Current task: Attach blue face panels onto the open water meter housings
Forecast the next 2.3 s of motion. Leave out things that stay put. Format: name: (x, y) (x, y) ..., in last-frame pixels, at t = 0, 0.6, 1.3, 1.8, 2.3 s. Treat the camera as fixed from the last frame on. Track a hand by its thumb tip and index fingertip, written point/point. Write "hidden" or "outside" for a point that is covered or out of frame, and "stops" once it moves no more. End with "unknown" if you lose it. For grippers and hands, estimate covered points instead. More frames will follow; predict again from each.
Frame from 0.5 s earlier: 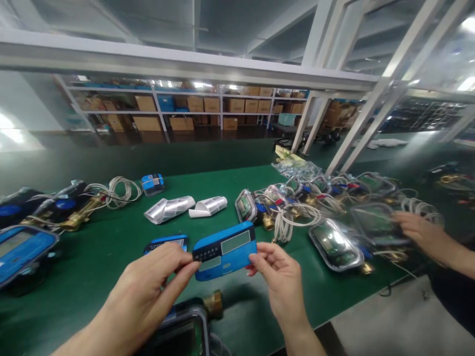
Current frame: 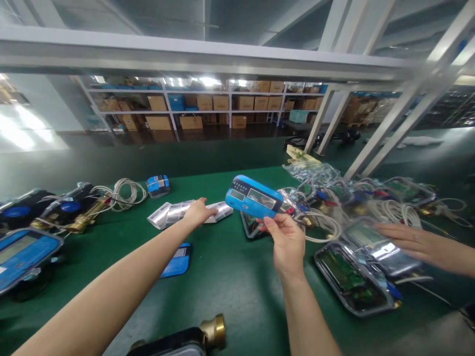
blue face panel: (254, 198) (229, 174) (225, 183) stops
short strip of silver labels: (218, 212) (219, 222) (221, 241) (221, 237) (221, 237)
left hand: (216, 204)/(211, 202) (213, 219)/(213, 210) (218, 216)/(210, 229) (218, 213)/(207, 224) (219, 212)/(209, 224)
right hand: (265, 216)/(268, 219) (224, 225)/(231, 194) (230, 220)/(230, 202) stops

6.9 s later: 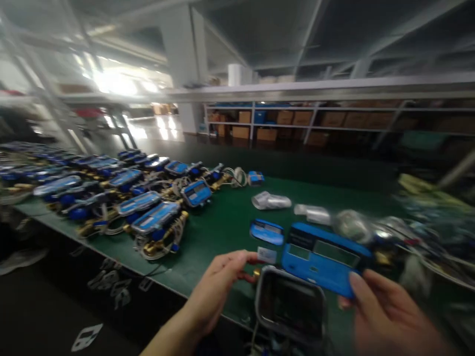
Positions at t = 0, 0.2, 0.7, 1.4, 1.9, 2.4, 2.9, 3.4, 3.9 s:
blue face panel: hidden (319, 268) (294, 264) (293, 264) (295, 264) (293, 264) (293, 264) (292, 265) (298, 267)
small silver barcode sticker: (266, 255) (274, 263) stops
left hand: (251, 249)/(263, 255) (254, 252)/(269, 263) (251, 250)/(270, 259) (251, 250)/(271, 262) (253, 251)/(270, 262) (253, 251)/(270, 261) (253, 252)/(271, 263) (266, 264)/(272, 261) (269, 272)/(271, 263)

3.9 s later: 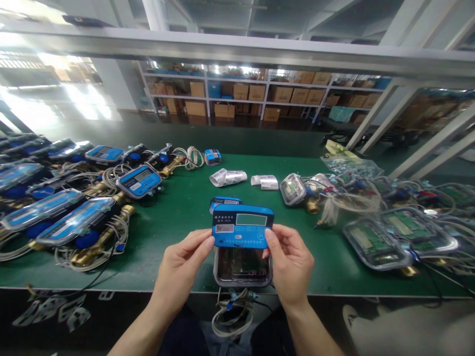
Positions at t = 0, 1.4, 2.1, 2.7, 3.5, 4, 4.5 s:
blue face panel: (243, 226) (253, 241) (253, 241) (253, 241) (250, 248) (251, 280) (246, 275)
small silver barcode sticker: (224, 228) (234, 242) (233, 241) (233, 240) hidden hidden (227, 276)
left hand: (216, 239)/(220, 231) (226, 244)/(225, 247) (222, 242)/(221, 245) (219, 240)/(220, 228) (218, 260)/(222, 263) (217, 282)/(216, 287) (222, 282)/(218, 293)
right hand: (265, 230)/(267, 229) (279, 247)/(281, 244) (278, 248)/(280, 246) (279, 249)/(281, 247) (274, 254)/(288, 237) (269, 285)/(272, 291) unknown

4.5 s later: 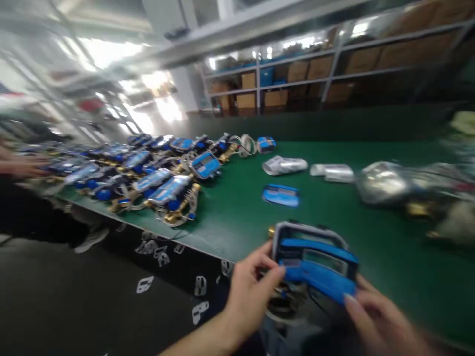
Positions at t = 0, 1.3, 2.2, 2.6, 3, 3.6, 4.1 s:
blue face panel: (315, 269) (308, 242) (306, 243) (305, 246) (305, 246) (305, 253) (304, 250)
water meter housing with brass fittings: (308, 242) (308, 242) (308, 242) (308, 242) (308, 242) (308, 242) (315, 250)
small silver barcode sticker: (292, 264) (290, 240) (289, 241) (289, 243) (289, 243) (291, 250) hidden
left hand: (286, 268)/(280, 277) (285, 243)/(277, 246) (283, 244)/(270, 242) (282, 244)/(270, 241) (281, 245)/(270, 242) (289, 243)/(275, 222) (303, 243)/(288, 215)

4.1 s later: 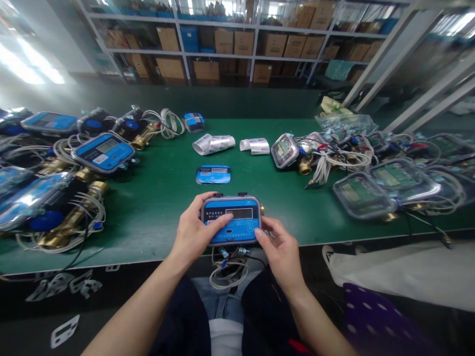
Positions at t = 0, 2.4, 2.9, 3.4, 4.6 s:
water meter housing with brass fittings: (231, 221) hidden (145, 160) stops
water meter housing with brass fittings: (285, 151) (289, 147) (285, 160) (266, 209) (239, 223)
right hand: (256, 228)/(255, 218) (302, 139)/(298, 137) (286, 141)/(293, 146) (292, 193)/(281, 195) (269, 188)/(254, 200)

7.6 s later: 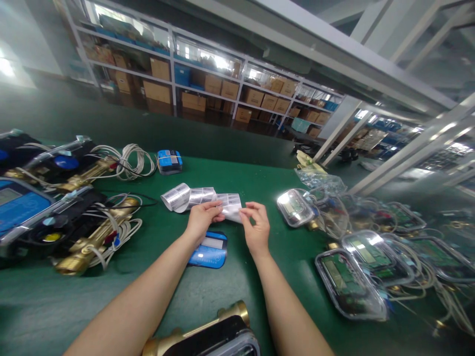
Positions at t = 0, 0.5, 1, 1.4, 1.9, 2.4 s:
short strip of silver labels: (229, 207) (224, 188) stops
small silver barcode sticker: hidden (239, 211) (187, 201) (113, 278) (141, 312) (128, 341)
left hand: (222, 206)/(222, 202) (235, 212)/(235, 212) (189, 209)/(185, 199) (103, 335)/(108, 287) outside/(139, 308) outside/(122, 344)
right hand: (243, 211)/(239, 210) (243, 210)/(241, 209) (197, 271)/(195, 241) (209, 256)/(200, 253) (215, 254)/(220, 256) (219, 259)/(222, 254)

